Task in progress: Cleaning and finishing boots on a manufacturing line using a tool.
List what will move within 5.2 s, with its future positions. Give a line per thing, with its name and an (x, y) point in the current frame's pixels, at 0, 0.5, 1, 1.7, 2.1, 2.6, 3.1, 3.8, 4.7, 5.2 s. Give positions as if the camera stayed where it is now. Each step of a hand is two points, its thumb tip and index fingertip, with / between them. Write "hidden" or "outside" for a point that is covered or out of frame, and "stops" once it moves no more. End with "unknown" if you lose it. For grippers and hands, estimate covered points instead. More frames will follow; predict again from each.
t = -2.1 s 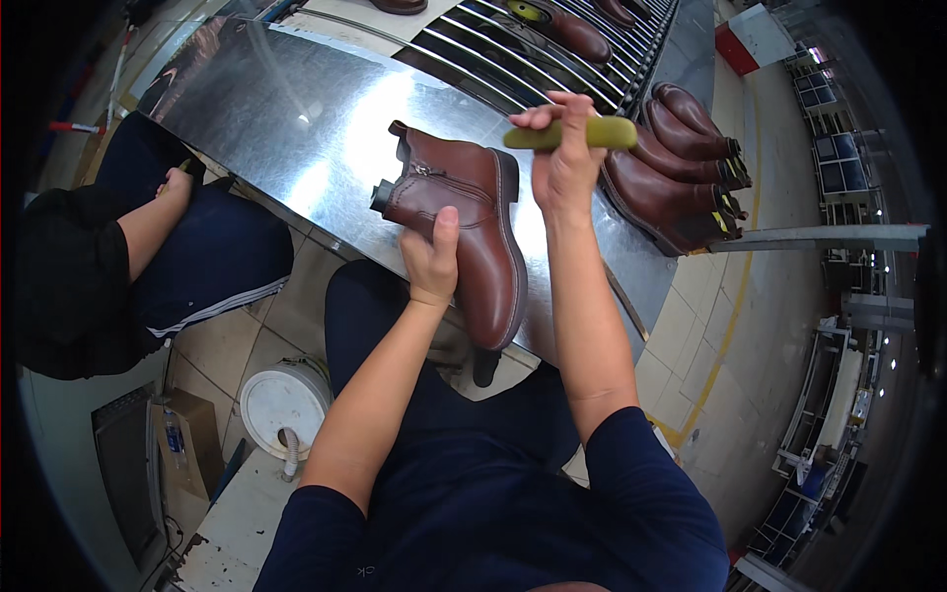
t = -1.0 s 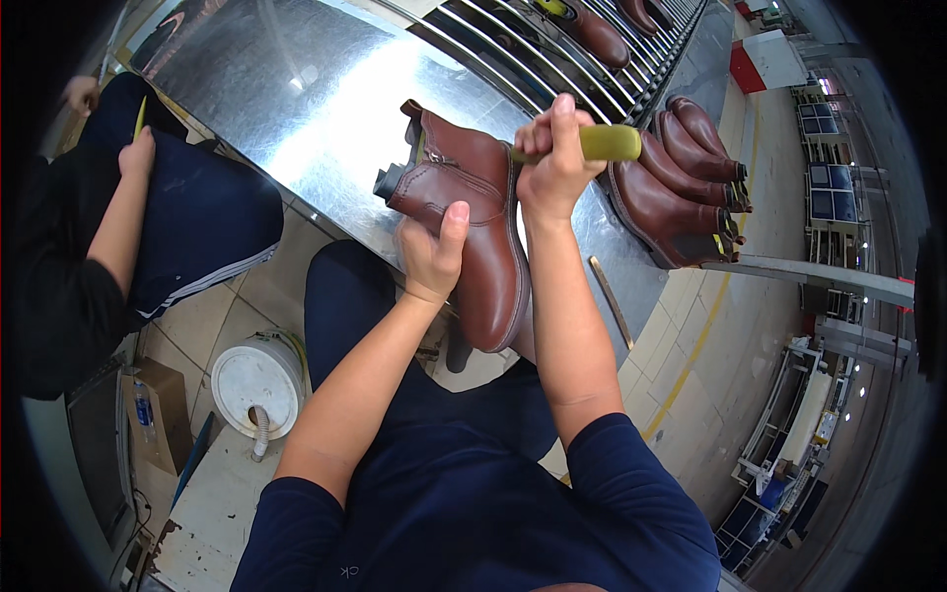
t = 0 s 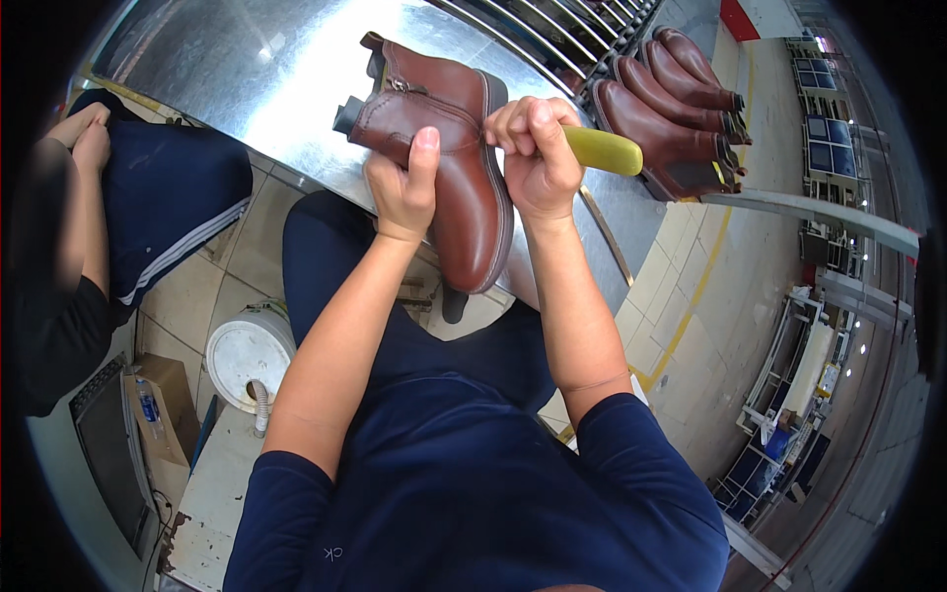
brown leather ankle boot: (444, 155) (443, 146) (390, 257) (396, 278) (405, 277) (421, 282) (399, 264) (385, 250) (410, 258) (417, 261)
olive green flat tool: (574, 144) (495, 361) (556, 277) (563, 213) (550, 201) (499, 153) (557, 164) (552, 202) stops
thin dark stick: (608, 237) (608, 237) (608, 237) (608, 237) (608, 237) (608, 237) (608, 237) (604, 229) (574, 308) (533, 321)
left hand: (424, 131)/(431, 128) (429, 128)/(427, 125) (370, 308)/(362, 244) (405, 312)/(384, 250) (411, 313)/(388, 252) (410, 299)/(404, 260) (403, 303)/(376, 251) (395, 302)/(370, 229) (416, 306)/(397, 227) (423, 306)/(403, 228)
right hand: (541, 107)/(527, 128) (457, 349)/(469, 347) (532, 260)/(520, 251) (570, 186)/(541, 200) (572, 159)/(542, 176) (475, 123)/(471, 146) (531, 139)/(527, 139) (601, 235)/(612, 226) (527, 291)/(537, 247) (491, 258)/(504, 241)

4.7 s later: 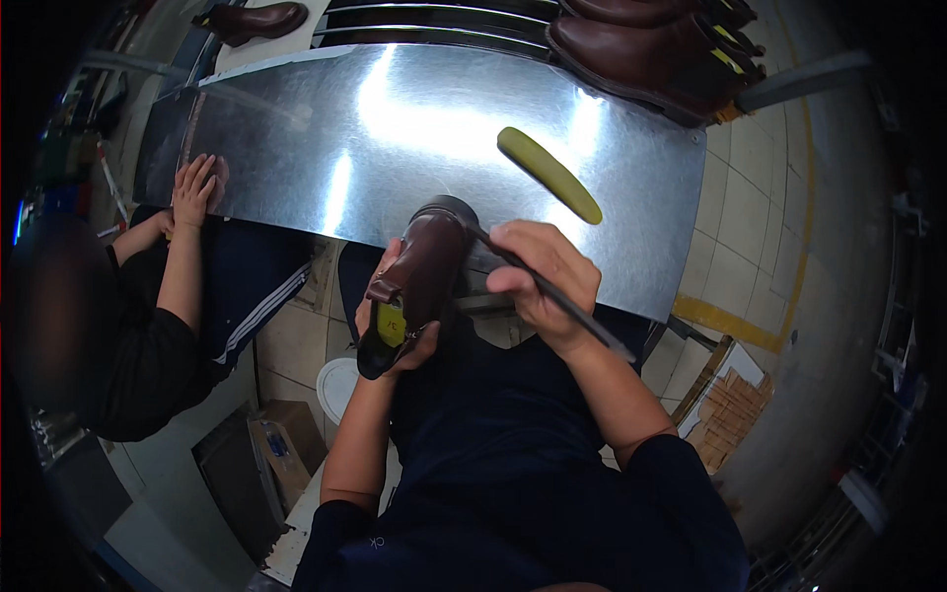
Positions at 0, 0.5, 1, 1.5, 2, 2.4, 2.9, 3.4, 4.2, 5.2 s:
brown leather ankle boot: (419, 278) (424, 280) (429, 280) (423, 281) (427, 260) (402, 261) (722, 328) (725, 425) hidden hidden
thin dark stick: (555, 293) (528, 316) (524, 314) (524, 322) (635, 211) (633, 200) (627, 186) stops
left hand: (436, 322)/(399, 253) (442, 320)/(397, 255) (444, 317)/(403, 254) (446, 319)/(402, 258) (443, 307)/(405, 241) (406, 295)/(392, 270) (654, 500)/(703, 385) (522, 173)/(513, 129) (441, 115)/(403, 91) (440, 119)/(401, 95)
right hand: (488, 289)/(497, 235) (473, 259)/(472, 240) (473, 252)/(471, 234) (471, 253)/(471, 237) (620, 202)/(622, 187) (619, 211)/(636, 191) (635, 392)/(664, 318) (742, 423)/(737, 431) (603, 157)/(610, 120) outside

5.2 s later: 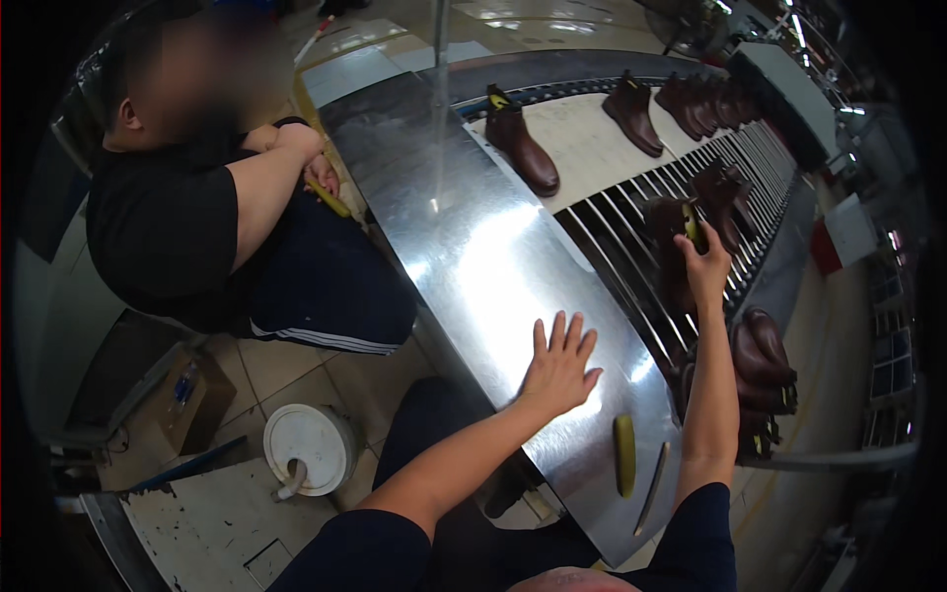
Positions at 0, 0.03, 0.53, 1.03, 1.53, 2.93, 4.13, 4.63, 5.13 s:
olive green flat tool: (624, 454) (624, 454) (623, 447) (622, 439) (632, 455) (644, 443) (649, 478) (645, 471) (645, 471)
brown leather ankle boot: (670, 252) (677, 251) (579, 387) (558, 384) (500, 429) (520, 464) (528, 468) (567, 398) (575, 378)
left hand: (599, 370)/(591, 330) (602, 369)/(593, 327) (575, 379)/(565, 327) (584, 384)/(557, 317) (497, 443)/(506, 404) (497, 458)/(525, 449) (528, 487)/(566, 499) (565, 430)/(581, 390) (579, 392)/(573, 363)
right hand: (680, 236)/(700, 223) (690, 236)/(708, 226) (606, 345)/(628, 340) (609, 451)/(629, 437) (624, 460)/(651, 446) (669, 417)/(648, 419) (656, 457)/(651, 455) (647, 453)/(643, 449) (646, 454)/(642, 449)

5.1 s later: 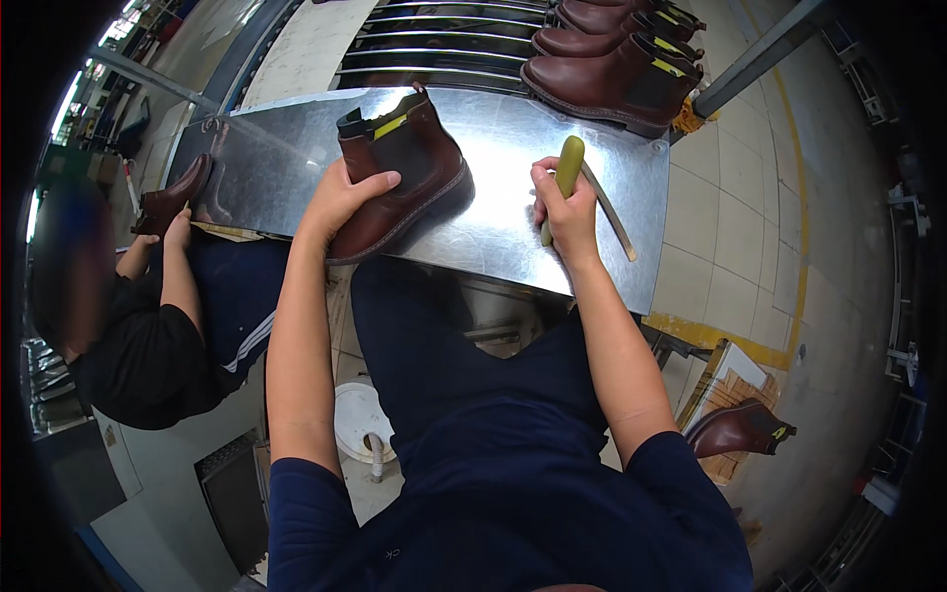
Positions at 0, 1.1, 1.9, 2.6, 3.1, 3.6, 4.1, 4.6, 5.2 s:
olive green flat tool: (561, 189) (551, 182) (533, 127) (536, 134) (533, 126) (514, 146) (510, 137) (480, 128) (473, 145)
brown leather ankle boot: (402, 175) (421, 218) (423, 214) outside outside hidden hidden hidden hidden
brown leather ankle boot: (610, 84) (610, 84) (610, 84) (610, 84) (610, 84) (610, 84) (610, 84) (625, 97) (477, 0)
left hand: (396, 180)/(389, 167) (395, 201)/(410, 203) (407, 201)/(396, 203) outside outside outside (488, 120)/(481, 67) (619, 107)/(618, 63) outside
right hand: (536, 172)/(536, 172) (524, 169)/(531, 169) (500, 121)/(511, 114) (506, 117)/(512, 114) (506, 114)/(513, 111) (502, 146)/(497, 129) (489, 134)/(502, 130) (463, 149)/(480, 136) (471, 158)/(482, 142)

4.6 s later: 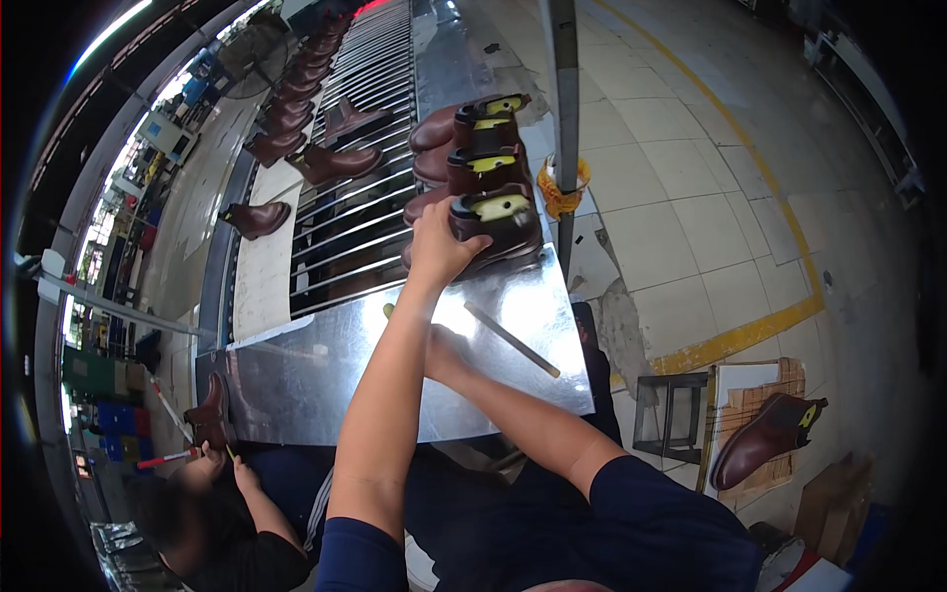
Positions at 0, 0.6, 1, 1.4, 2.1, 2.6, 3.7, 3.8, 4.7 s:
olive green flat tool: (400, 320) (398, 340) (424, 333) (430, 330) (428, 330) (426, 335) (400, 373) (396, 375) (403, 380)
brown leather ankle boot: (481, 237) (304, 281) (355, 427) (388, 412) (380, 415) (376, 436) (398, 460) (397, 460) (412, 469)
left hand: (483, 246)/(462, 207) (293, 276)/(276, 273) (320, 420)/(316, 412) (391, 412)/(387, 406) (366, 417)/(373, 410) (377, 442)/(369, 432) (412, 482)/(373, 451) (413, 483)/(375, 451) (408, 487)/(385, 464)
right hand: (394, 344)/(404, 324) (401, 351)/(404, 333) (402, 338)/(410, 327) (408, 335)/(415, 327) (407, 334)/(414, 326) (404, 339)/(411, 330) (377, 358)/(373, 354) (373, 360)/(369, 356) (389, 348)/(375, 352)

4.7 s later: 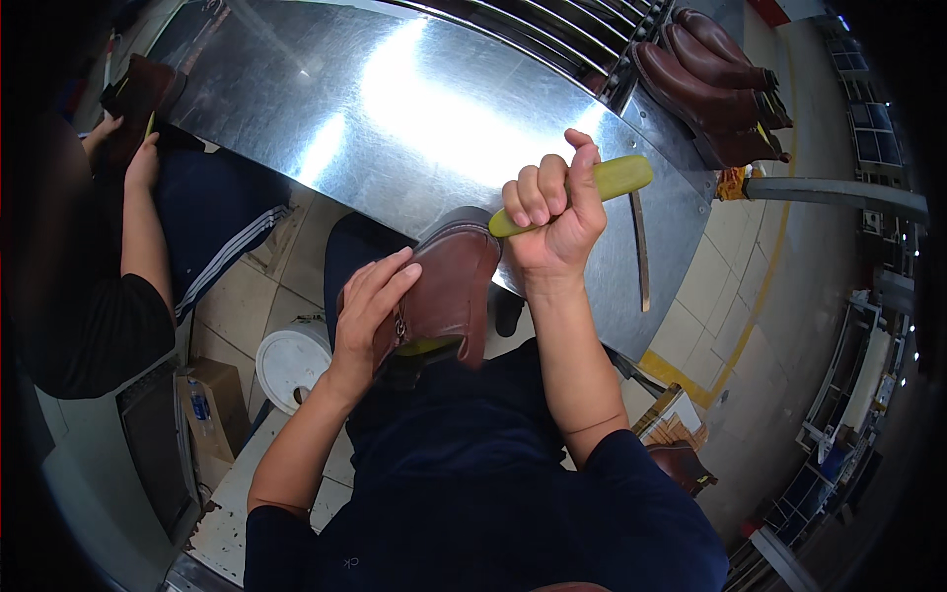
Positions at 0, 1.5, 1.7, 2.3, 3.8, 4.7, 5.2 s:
olive green flat tool: (571, 197) (574, 209) (578, 206) (623, 268) (582, 122) stops
brown leather ankle boot: (441, 293) (414, 275) (443, 269) (467, 241) (450, 274) outside outside
left hand: (409, 310)/(416, 268) (406, 313)/(409, 241) (427, 305)/(446, 242) (430, 262)/(466, 211) (485, 298)/(492, 235) outside outside
right hand: (597, 152)/(570, 134) (555, 172)/(535, 187) (564, 175)/(551, 187) (627, 231)/(599, 239) (566, 92)/(567, 104) (563, 93)/(558, 99) (560, 101)/(555, 100)

